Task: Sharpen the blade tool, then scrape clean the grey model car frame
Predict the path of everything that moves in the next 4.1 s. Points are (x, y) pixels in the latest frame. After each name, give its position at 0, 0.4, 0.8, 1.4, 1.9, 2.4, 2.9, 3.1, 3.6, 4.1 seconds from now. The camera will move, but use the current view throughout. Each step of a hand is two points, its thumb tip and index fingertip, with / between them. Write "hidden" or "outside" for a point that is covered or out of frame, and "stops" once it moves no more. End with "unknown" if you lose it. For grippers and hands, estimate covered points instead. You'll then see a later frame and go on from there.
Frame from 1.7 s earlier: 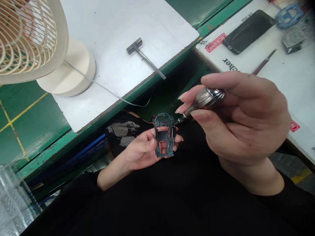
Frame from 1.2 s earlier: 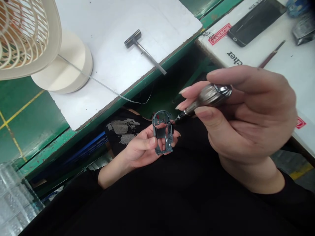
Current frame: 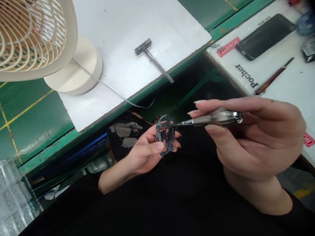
grey model car frame: (166, 135) (165, 137) (165, 136) (167, 130) (164, 127) (179, 133) (178, 131) (178, 134) (181, 147) (184, 153)
silver metal-handled scraper tool: (211, 119) (215, 121) (216, 120) (277, 102) (300, 95) (291, 91) stops
left hand: (168, 145)/(171, 129) (167, 149)/(171, 131) (168, 149)/(172, 125) (165, 138)/(171, 121) (162, 129)/(166, 117) (173, 129)/(186, 130) (172, 139)/(176, 128) (179, 153)/(176, 129) (178, 168)/(175, 133) (180, 173)/(179, 139)
right hand: (199, 131)/(222, 105) (201, 135)/(235, 106) (201, 134)/(235, 104) unknown

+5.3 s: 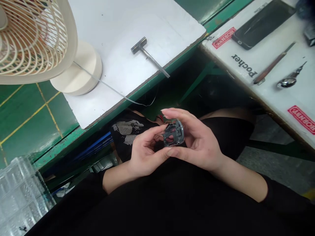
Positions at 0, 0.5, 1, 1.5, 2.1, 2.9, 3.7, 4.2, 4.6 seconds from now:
grey model car frame: (174, 133) (169, 126) (177, 130) (172, 126) (173, 129) (167, 123) (164, 123) (161, 122) (161, 124)
left hand: (177, 154)/(171, 126) (172, 143)/(163, 119) (173, 143)/(178, 122) (170, 134)/(176, 122) (169, 137)/(177, 124) (175, 135)/(166, 114) (173, 140)/(165, 116) (171, 140)/(162, 116) (171, 140)/(161, 115)
right hand: (164, 153)/(164, 116) (178, 122)/(173, 112) (180, 117)/(176, 109) (175, 122)/(174, 107) (174, 126)/(177, 115) (170, 127)/(167, 116) (165, 127)/(165, 116) (164, 125)/(166, 121) (166, 121)/(169, 124)

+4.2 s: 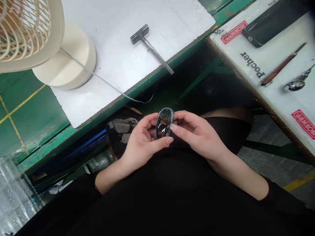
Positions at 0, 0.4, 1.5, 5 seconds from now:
left hand: (174, 143)/(164, 116) (174, 143)/(162, 115) (174, 140)/(161, 118) (171, 142)/(169, 137)
right hand: (168, 128)/(168, 122) (170, 124)/(172, 125) (170, 125)/(172, 134) (162, 140)/(162, 133)

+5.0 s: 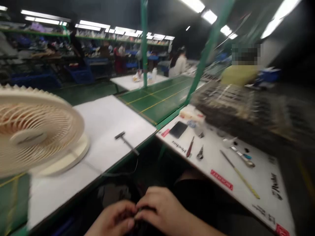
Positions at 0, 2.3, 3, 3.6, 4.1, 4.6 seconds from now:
grey model car frame: hidden (134, 205) (137, 207) (136, 212) (136, 214) (135, 219)
silver metal-handled scraper tool: (200, 154) hidden hidden (162, 204) (159, 203) (158, 205)
left hand: (140, 221)/(140, 216) (124, 198)/(137, 200) (128, 205)/(139, 202) (132, 218)/(137, 212) (137, 221)/(140, 215) (137, 224)/(140, 220)

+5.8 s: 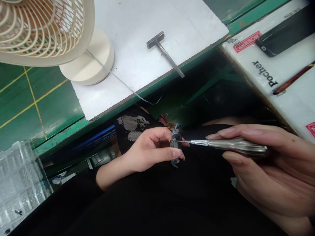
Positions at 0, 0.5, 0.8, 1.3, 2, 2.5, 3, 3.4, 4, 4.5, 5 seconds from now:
grey model car frame: (175, 144) (178, 145) (177, 138) (191, 135) (187, 147) (192, 137) (184, 135) (177, 136) (177, 136) (178, 132) (175, 133)
silver metal-handled scraper tool: (273, 125) outside outside outside outside outside outside outside outside outside hidden
left hand: (187, 155)/(179, 148) (184, 151)/(181, 145) (186, 142)/(183, 138) (191, 154)/(184, 132) (187, 168)/(190, 135) (192, 166)/(191, 132) (186, 153)/(186, 132) (178, 149)/(177, 127) (180, 149)/(178, 128) (182, 147)/(177, 124) (183, 149)/(178, 132)

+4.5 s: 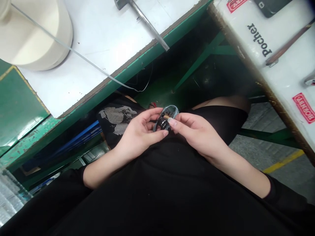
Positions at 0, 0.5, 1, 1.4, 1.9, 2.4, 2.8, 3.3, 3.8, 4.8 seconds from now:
grey model car frame: (166, 119) (163, 121) (164, 118) (162, 115) (172, 129) (175, 132) (174, 131) (173, 124) (173, 123) (171, 122)
left hand: (172, 136)/(165, 111) (172, 138)/(167, 119) (172, 138)/(171, 111) (172, 134)/(172, 110) (170, 155)/(179, 120) (174, 159)/(188, 124) (174, 157)/(186, 120) (178, 146)/(181, 118) (176, 146)/(182, 116) (168, 138)/(173, 110)
right hand: (165, 122)/(172, 130) (163, 127)/(169, 126) (166, 124)/(171, 118) (163, 126)/(168, 116) (162, 150)/(159, 116) (163, 151)/(164, 120) (164, 147)/(166, 119) (177, 121)/(166, 107) (179, 117)/(166, 106) (181, 109)/(178, 124)

